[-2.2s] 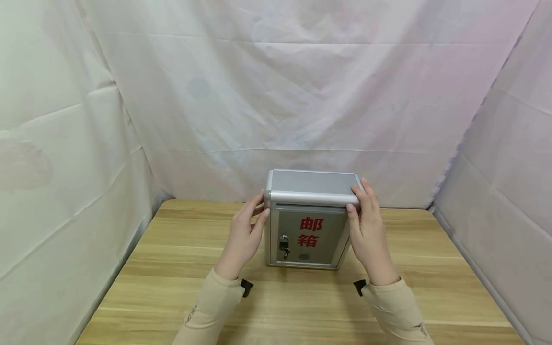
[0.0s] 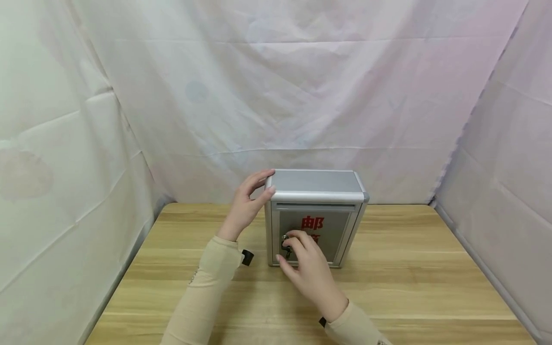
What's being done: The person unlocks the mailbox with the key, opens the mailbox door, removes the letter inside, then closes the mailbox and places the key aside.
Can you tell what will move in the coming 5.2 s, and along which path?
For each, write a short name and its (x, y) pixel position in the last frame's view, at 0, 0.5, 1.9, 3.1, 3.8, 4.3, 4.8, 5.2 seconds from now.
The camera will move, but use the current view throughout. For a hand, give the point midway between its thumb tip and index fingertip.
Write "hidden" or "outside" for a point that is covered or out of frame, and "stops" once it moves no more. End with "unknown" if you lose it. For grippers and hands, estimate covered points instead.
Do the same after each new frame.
right hand: (279, 253) (281, 249) (284, 249) (284, 243) (287, 251) (289, 239) (274, 216) (274, 222)

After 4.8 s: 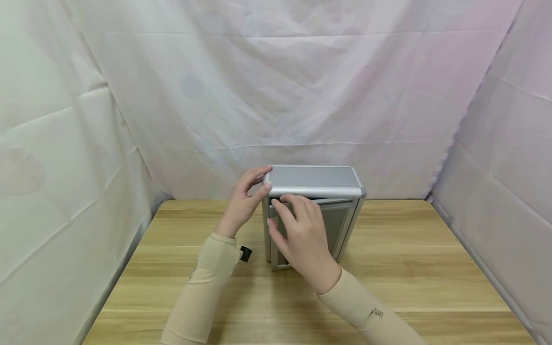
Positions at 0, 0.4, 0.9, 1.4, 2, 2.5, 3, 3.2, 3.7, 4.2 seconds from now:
right hand: (272, 213) (272, 218) (283, 238) (312, 256) (352, 263) (393, 260) (415, 247) (423, 241) (426, 235) (403, 244)

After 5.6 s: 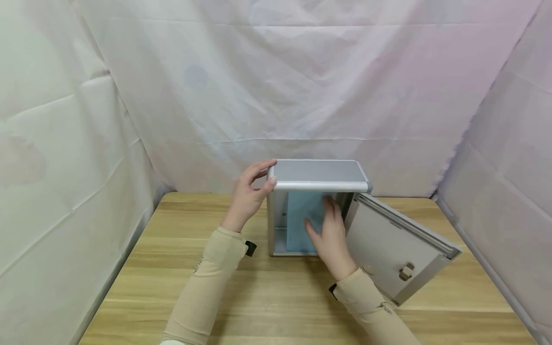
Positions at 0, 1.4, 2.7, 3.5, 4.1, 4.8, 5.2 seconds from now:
light blue envelope: (304, 221) (301, 221) (306, 256) (319, 288) (315, 287) stops
right hand: (317, 208) (319, 211) (332, 269) (313, 304) (309, 307) (308, 305) (310, 283)

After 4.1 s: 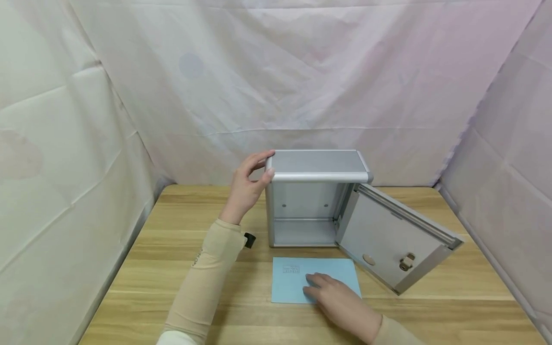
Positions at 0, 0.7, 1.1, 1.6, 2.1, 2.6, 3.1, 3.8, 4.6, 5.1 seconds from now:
right hand: (310, 299) (308, 297) (310, 275) (331, 232) (361, 216) (381, 218) (375, 239) (318, 240) (291, 193) (292, 192)

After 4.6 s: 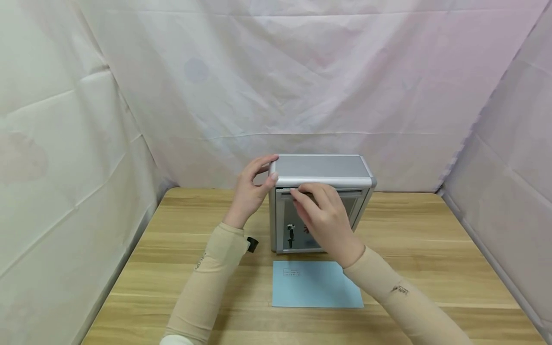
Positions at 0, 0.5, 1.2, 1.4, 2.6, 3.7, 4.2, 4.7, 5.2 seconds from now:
bunch of black-headed keys: (291, 234) (291, 234) (291, 230) (291, 230) (291, 230) (291, 232) (291, 233) (291, 235) (301, 246)
right hand: (294, 197) (295, 196) (291, 238) (289, 239) (287, 236) (287, 232) (286, 231) (287, 235) (293, 247)

